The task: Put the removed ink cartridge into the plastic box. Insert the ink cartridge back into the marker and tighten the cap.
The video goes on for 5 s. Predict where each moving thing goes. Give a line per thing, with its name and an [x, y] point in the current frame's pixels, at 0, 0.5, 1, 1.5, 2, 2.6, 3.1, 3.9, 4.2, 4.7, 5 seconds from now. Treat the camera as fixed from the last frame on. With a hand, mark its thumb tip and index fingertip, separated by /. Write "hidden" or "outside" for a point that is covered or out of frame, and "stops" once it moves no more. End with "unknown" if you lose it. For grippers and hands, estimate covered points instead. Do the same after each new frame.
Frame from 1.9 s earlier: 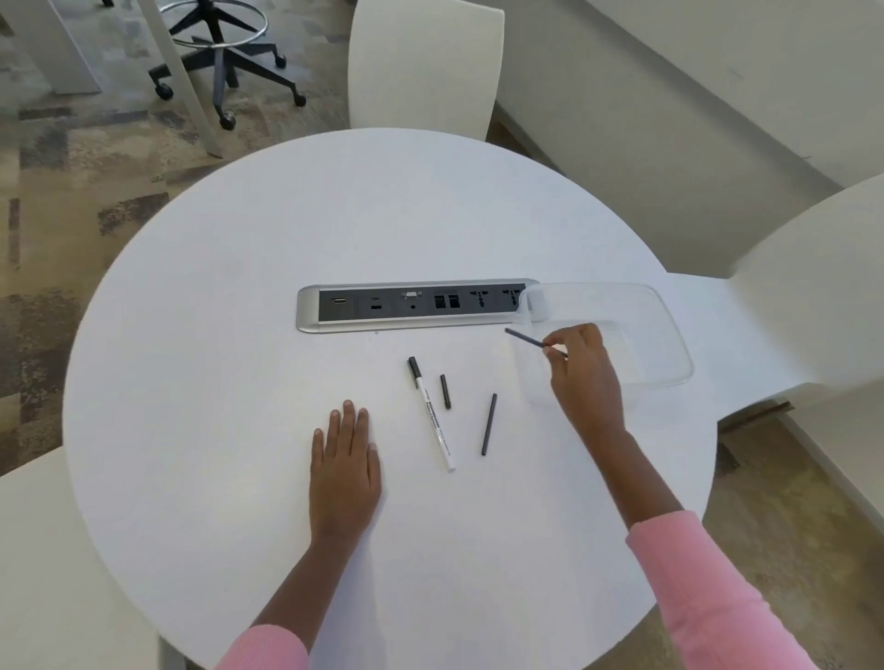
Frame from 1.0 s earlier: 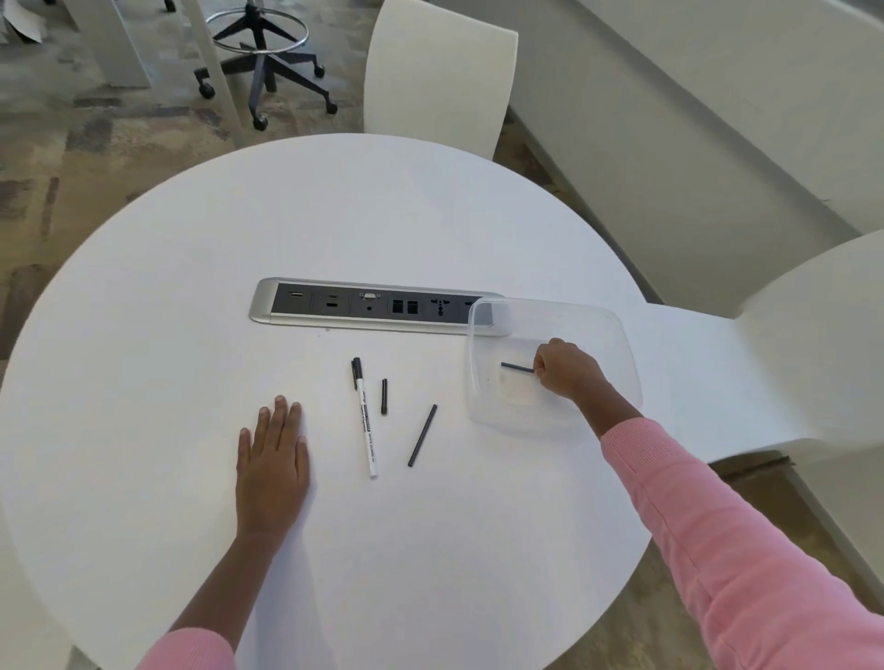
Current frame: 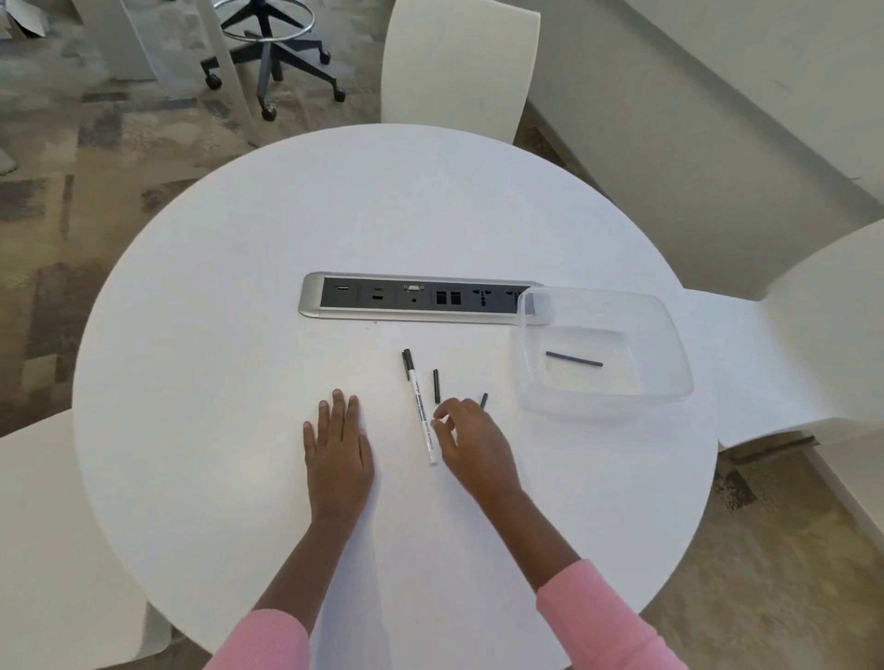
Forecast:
dark ink cartridge: [482, 405] [482, 405] [482, 405] [477, 424] [473, 388] [461, 392] hidden hidden hidden hidden hidden
white marker with black cap: [420, 406] [410, 404] [380, 399] [369, 406] [373, 406] [374, 409] [373, 408] [344, 410] [346, 409] [368, 409] [366, 410]
short black end plug: [437, 387] [437, 387] [437, 387] [437, 387] [437, 387] [437, 387] [437, 387] [436, 391] [445, 418] [440, 408] [438, 406]
left hand: [353, 435]/[348, 402] [357, 421]/[359, 401] [394, 406]/[411, 419] [392, 404]/[402, 411] [391, 396]/[400, 402] [395, 398]/[404, 404] [393, 394]/[402, 396] [369, 394]/[376, 396] [369, 394]/[375, 397] [386, 399]/[394, 402] [386, 401]/[395, 404]
right hand: [438, 418]/[439, 412] [428, 437]/[429, 420] [433, 421]/[426, 426] [486, 436]/[491, 413] [465, 384]/[456, 386] [449, 391]/[442, 388] [443, 419]/[447, 371] [439, 405]/[440, 401] [458, 427]/[453, 418] [449, 416]/[444, 402] [450, 417]/[442, 404]

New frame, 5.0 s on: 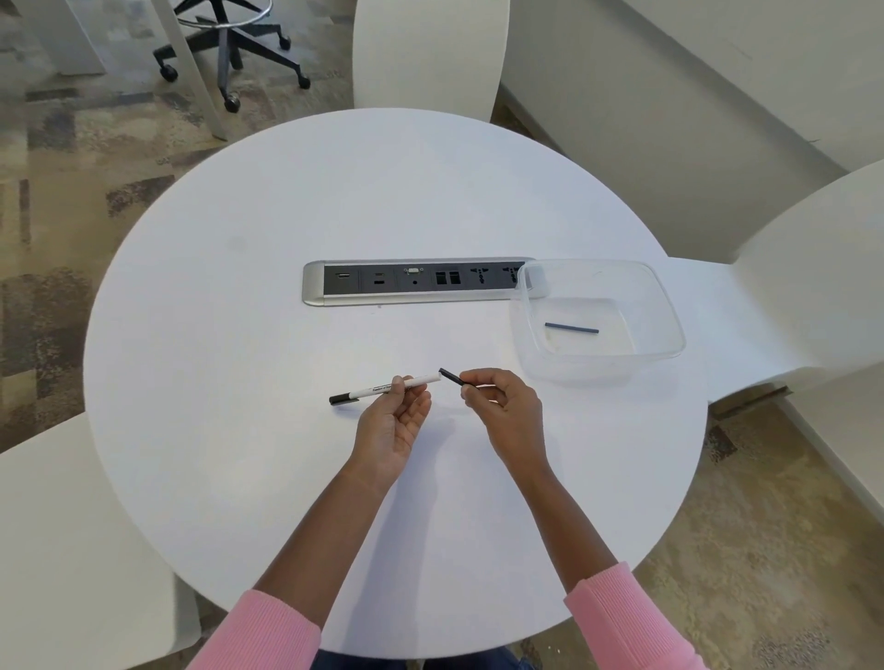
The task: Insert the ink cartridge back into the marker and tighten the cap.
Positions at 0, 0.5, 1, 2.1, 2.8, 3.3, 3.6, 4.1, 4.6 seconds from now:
white marker with black cap: [384, 390] [383, 386] [392, 375] [391, 370] [391, 362] [395, 359] [400, 365] stops
short black end plug: [454, 378] [457, 383] [463, 394] [456, 391] [453, 399] [457, 399] [458, 409] [467, 398] [475, 388]
left hand: [403, 378]/[413, 381] [401, 375]/[413, 378] [414, 372]/[427, 376] [413, 368]/[423, 372] [424, 377]/[431, 375] [431, 376]/[440, 376] [431, 384]/[440, 383] [433, 379]/[440, 374] [399, 361]/[407, 357]
right hand: [467, 388]/[460, 375] [474, 388]/[459, 381] [461, 389]/[453, 385] [466, 391]/[460, 418] [457, 399]/[459, 405] [462, 398]/[458, 427] [460, 404]/[466, 422] [459, 397]/[461, 403] [478, 391]/[476, 389]

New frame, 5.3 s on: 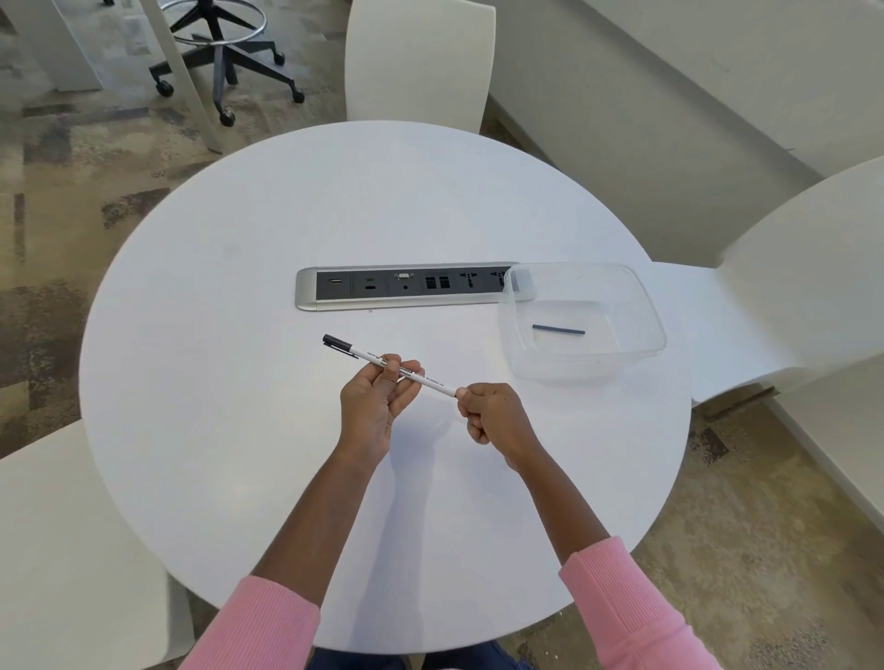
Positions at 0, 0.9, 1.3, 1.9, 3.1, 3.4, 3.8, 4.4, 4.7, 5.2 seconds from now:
white marker with black cap: [391, 367] [389, 371] [385, 372] [388, 368] [393, 354] [396, 356] [386, 363] [400, 360] [409, 369] [425, 384]
short black end plug: hidden [462, 394] [450, 393] hidden hidden [462, 395] [455, 395] [448, 420] [445, 432] [425, 453]
left hand: [397, 360]/[401, 359] [402, 365]/[412, 361] [415, 374]/[426, 369] [419, 373]/[431, 373] [426, 360]/[438, 362] [432, 363]/[443, 368] [421, 369]/[432, 370] [430, 377]/[439, 383] [430, 390]/[439, 400] [422, 412]/[433, 423]
right hand: [460, 394]/[472, 415] [461, 396]/[453, 392] [451, 393]/[457, 400] [446, 388]/[449, 418] [463, 384]/[460, 412] [460, 384]/[460, 409] [458, 395]/[454, 398] [452, 409]/[450, 435] [440, 401]/[445, 441] [415, 385]/[432, 402]

